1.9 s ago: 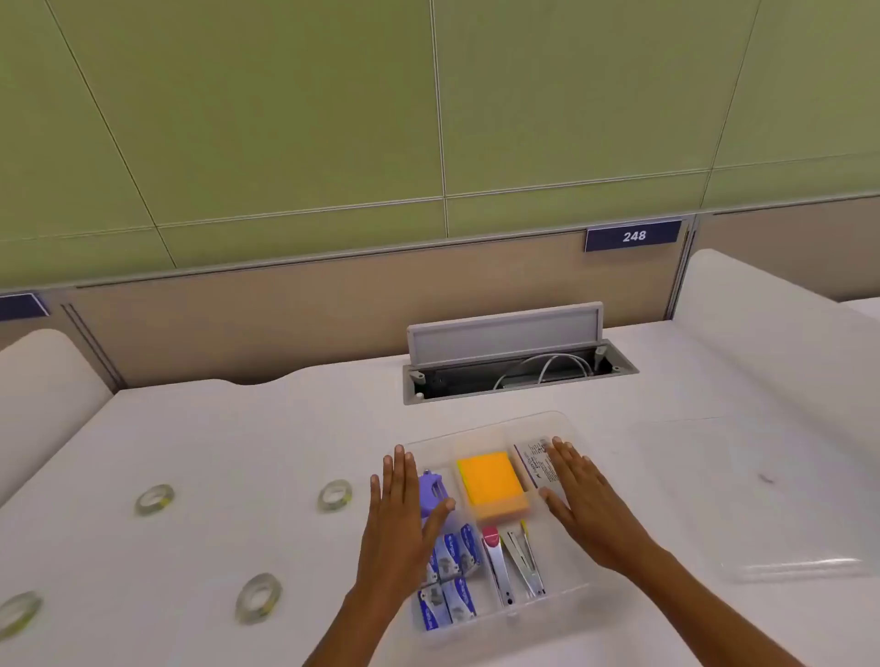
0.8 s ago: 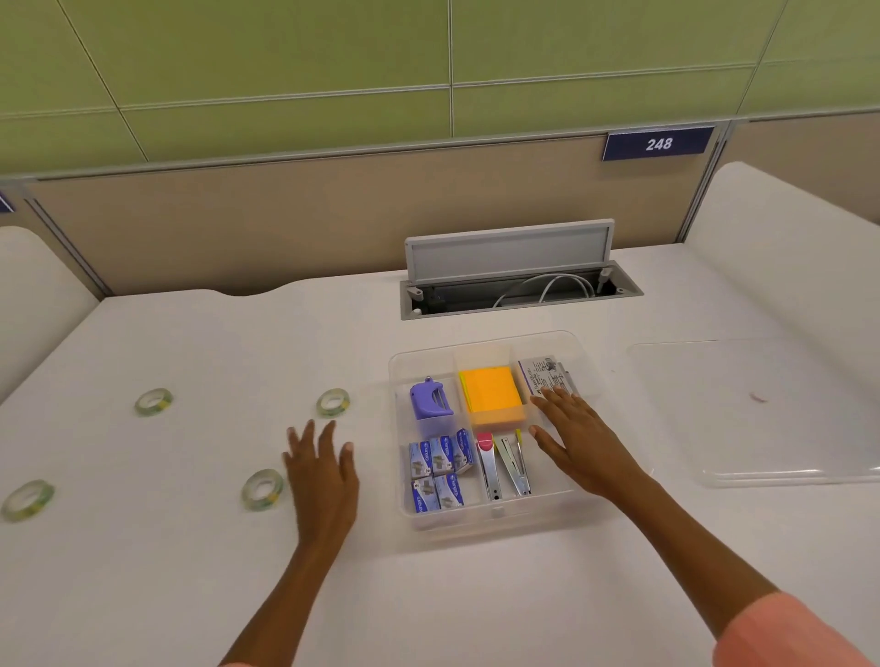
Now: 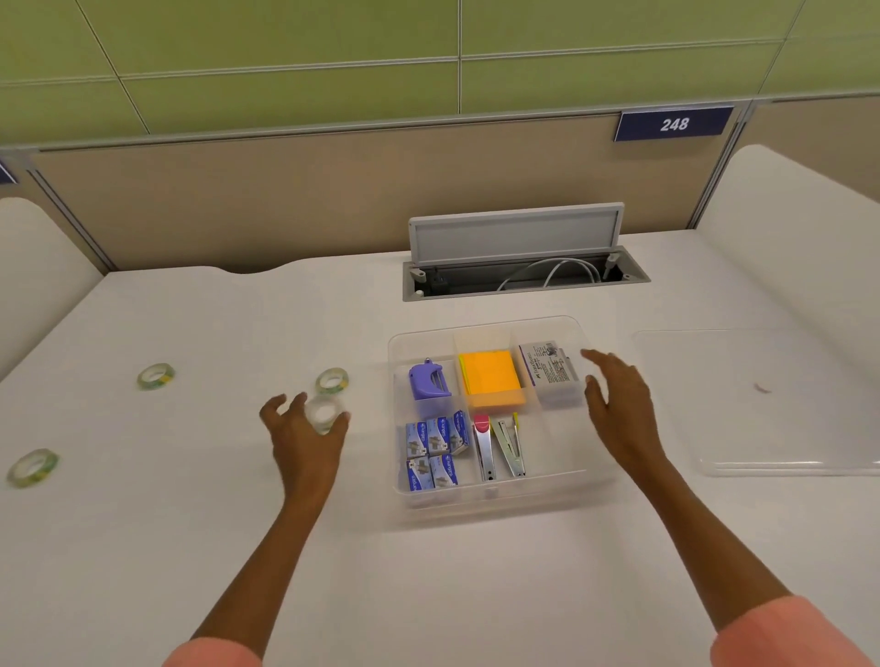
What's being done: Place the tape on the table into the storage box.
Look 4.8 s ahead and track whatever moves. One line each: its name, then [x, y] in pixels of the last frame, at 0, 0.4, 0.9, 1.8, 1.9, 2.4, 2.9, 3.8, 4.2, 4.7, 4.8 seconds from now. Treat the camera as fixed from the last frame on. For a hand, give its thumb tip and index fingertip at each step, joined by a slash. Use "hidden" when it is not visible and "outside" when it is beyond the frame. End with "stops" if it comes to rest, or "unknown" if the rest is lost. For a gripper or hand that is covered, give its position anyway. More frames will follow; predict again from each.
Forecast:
clear tape roll: [323, 411] [552, 395] [564, 421] [555, 424] stops
clear tape roll: [331, 381] [331, 381] [331, 381] [331, 381] [331, 381] [331, 381] [331, 381] [544, 395] [571, 451] stops
left hand: [353, 413]/[318, 395] [564, 412]/[526, 356] [566, 425]/[556, 403] [521, 412]/[517, 386] [480, 418]/[471, 384] [331, 454]/[306, 426] [317, 461]/[289, 431] [444, 424]/[418, 384] [449, 437]/[425, 394] stops
right hand: [596, 379]/[590, 352] [613, 394]/[620, 371] [612, 400]/[610, 371] [571, 394]/[577, 356] [547, 387]/[550, 349] [367, 385]/[364, 364] [349, 402]/[334, 379] [536, 423]/[544, 387] [563, 470]/[581, 447] [570, 468]/[579, 443] [575, 470]/[582, 437]

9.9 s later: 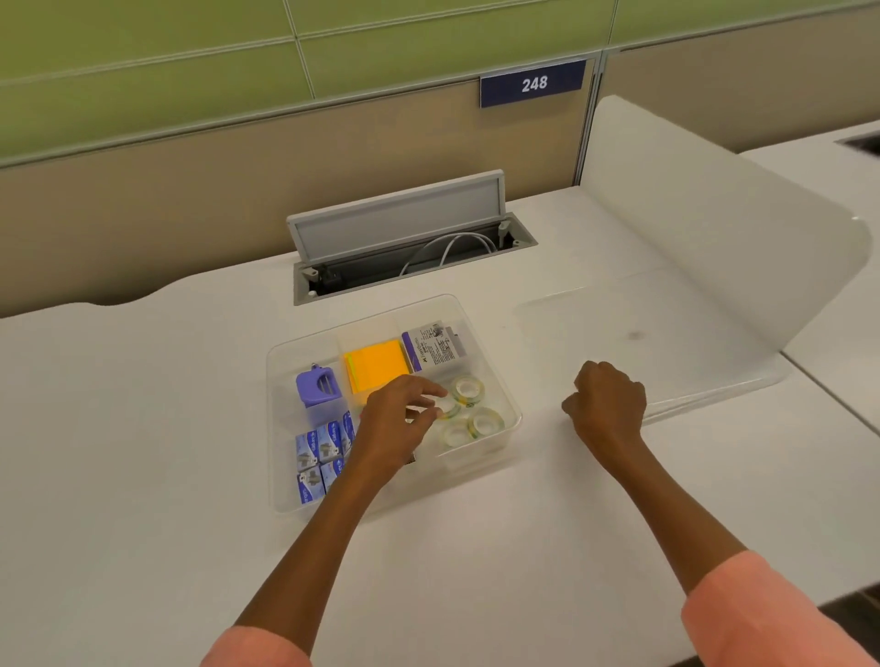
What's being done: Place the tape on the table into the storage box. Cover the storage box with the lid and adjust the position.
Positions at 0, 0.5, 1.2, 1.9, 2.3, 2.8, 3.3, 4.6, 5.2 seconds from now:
clear plastic lid with red sticker: [641, 340] [522, 256] [379, 325] [390, 387] [387, 388] [385, 387] [385, 387] [399, 400] [394, 402]
left hand: [438, 408]/[445, 392] [371, 387]/[375, 372] [251, 402]/[249, 398] [275, 470]/[270, 463] [281, 485]/[278, 485] [267, 493]/[274, 474] [265, 496]/[282, 492] [268, 318]/[279, 341] [273, 330]/[275, 352]
right hand: [585, 400]/[588, 394] [581, 307]/[567, 303] [481, 336]/[495, 327] [498, 388]/[506, 383] [512, 413]/[517, 422] [505, 404]/[508, 413] [501, 415]/[513, 411] [432, 273]/[447, 308] [430, 284]/[444, 305]

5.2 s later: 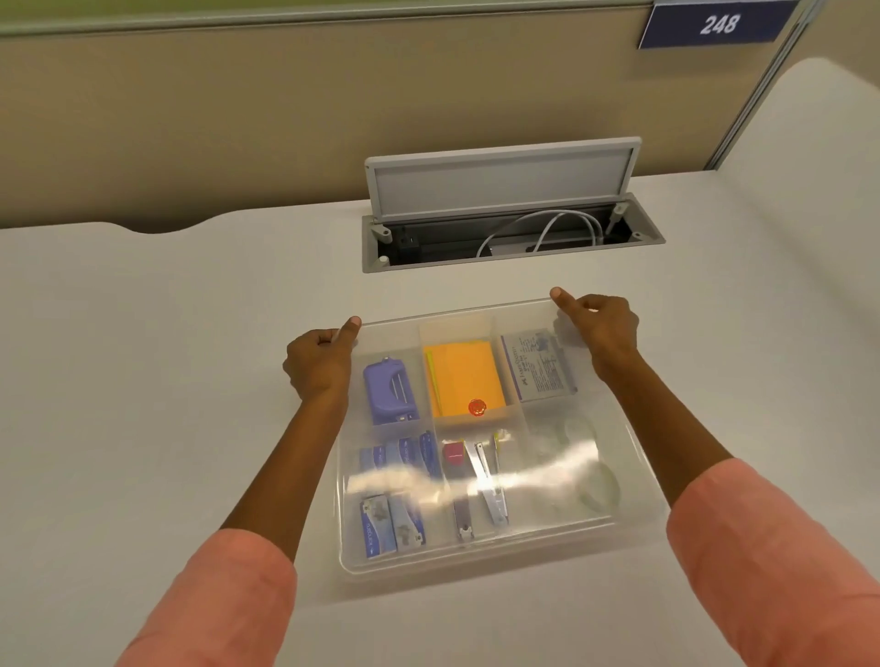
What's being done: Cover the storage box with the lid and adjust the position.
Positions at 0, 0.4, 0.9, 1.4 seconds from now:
left hand: [353, 316]/[350, 342] [358, 333]/[329, 323] [447, 497]/[384, 414] [462, 525]/[388, 420]
right hand: [553, 287]/[563, 315] [544, 309]/[566, 290] [531, 444]/[554, 389] [525, 468]/[544, 409]

